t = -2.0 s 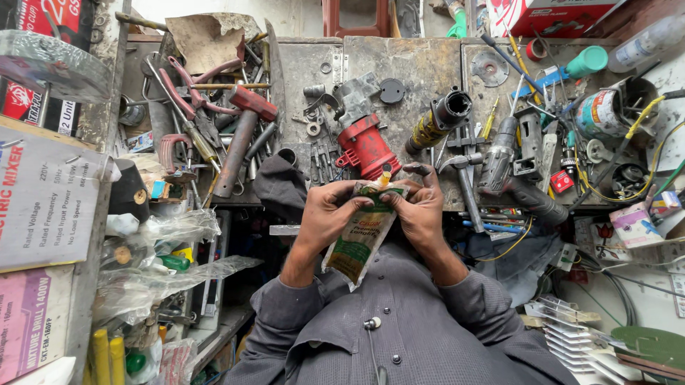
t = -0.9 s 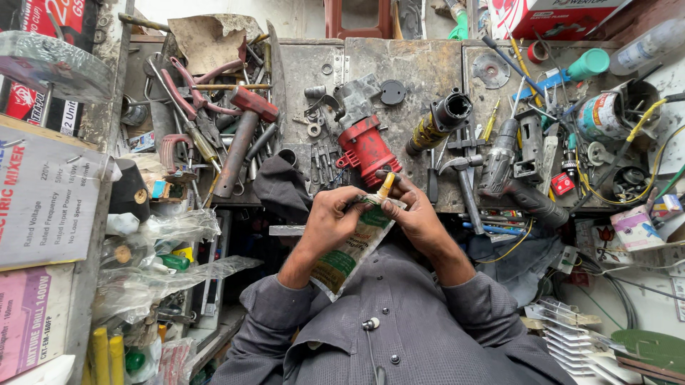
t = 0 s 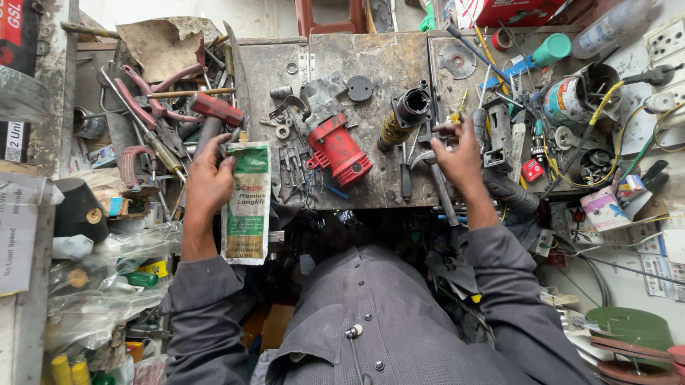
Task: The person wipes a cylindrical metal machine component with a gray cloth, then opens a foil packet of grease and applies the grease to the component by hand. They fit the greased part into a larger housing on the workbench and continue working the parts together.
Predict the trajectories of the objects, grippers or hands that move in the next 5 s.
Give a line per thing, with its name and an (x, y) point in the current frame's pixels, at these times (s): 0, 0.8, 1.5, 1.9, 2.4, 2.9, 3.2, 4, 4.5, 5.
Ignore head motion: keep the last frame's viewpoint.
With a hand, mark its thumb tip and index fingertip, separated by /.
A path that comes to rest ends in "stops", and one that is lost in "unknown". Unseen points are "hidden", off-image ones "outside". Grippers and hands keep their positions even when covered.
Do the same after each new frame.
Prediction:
small cylindrical metal piston: hidden hidden (371, 222) (356, 218) (345, 214) (353, 216) stops
left hand: (231, 159)/(229, 137) (224, 214)/(201, 191) (377, 229)/(368, 199) (351, 226)/(351, 206) (343, 223)/(340, 203) (346, 223)/(345, 207) (343, 219)/(345, 205) (350, 229)/(348, 210) (351, 230)/(349, 213) (349, 225)/(347, 208)
right hand: (433, 139)/(450, 119) (415, 115)/(429, 81) (378, 236)/(398, 175) (356, 262)/(375, 186) (360, 261)/(364, 202) (372, 263)/(358, 209) (363, 273)/(356, 220) (419, 243)/(377, 200) (414, 248)/(372, 211) (428, 236)/(371, 217)

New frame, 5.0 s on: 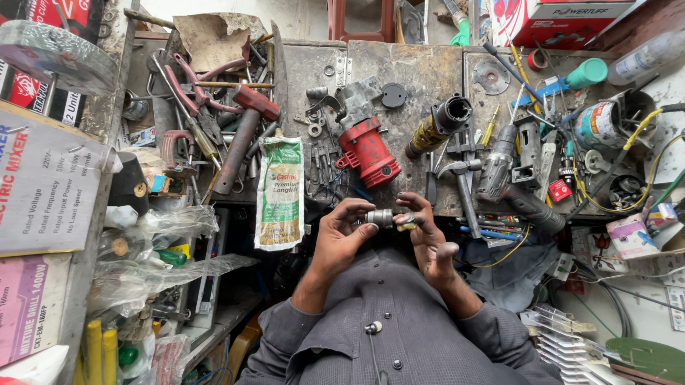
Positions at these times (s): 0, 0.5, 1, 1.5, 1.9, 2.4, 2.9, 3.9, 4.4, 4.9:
small cylindrical metal piston: (380, 218) (383, 225) (376, 217) (379, 218) (376, 214) (394, 220) (441, 187) (467, 105) hidden hidden
left hand: (374, 226)/(373, 209) (375, 210)/(381, 216) (368, 197)/(372, 215) (371, 196)/(376, 213) (367, 193)/(379, 213) (384, 197)/(393, 215) (366, 205)/(375, 206) (358, 219)/(364, 219) unknown
right hand: (455, 243)/(397, 221) (429, 244)/(393, 208) (393, 273)/(390, 223) (391, 269)/(390, 218) (395, 235)/(413, 198) (400, 236)/(424, 198) (446, 195)/(480, 167) (465, 120)/(494, 70) (484, 127)/(501, 82) (478, 174)/(513, 140)

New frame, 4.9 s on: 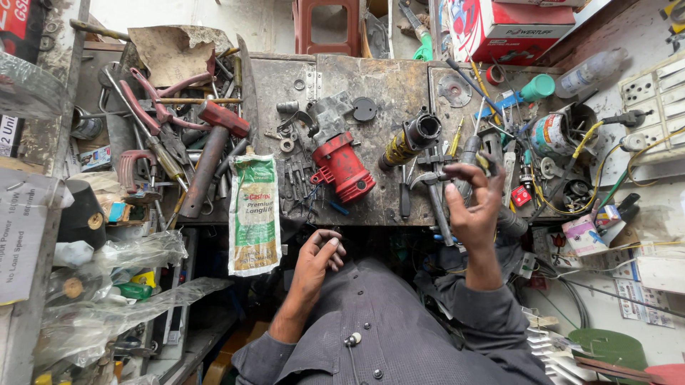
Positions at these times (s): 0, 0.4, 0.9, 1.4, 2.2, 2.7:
right hand: (448, 186)/(478, 153) (420, 220)/(438, 193) (395, 230)/(407, 201) (391, 234)/(401, 204) (386, 236)/(395, 205) (385, 237)/(395, 206)

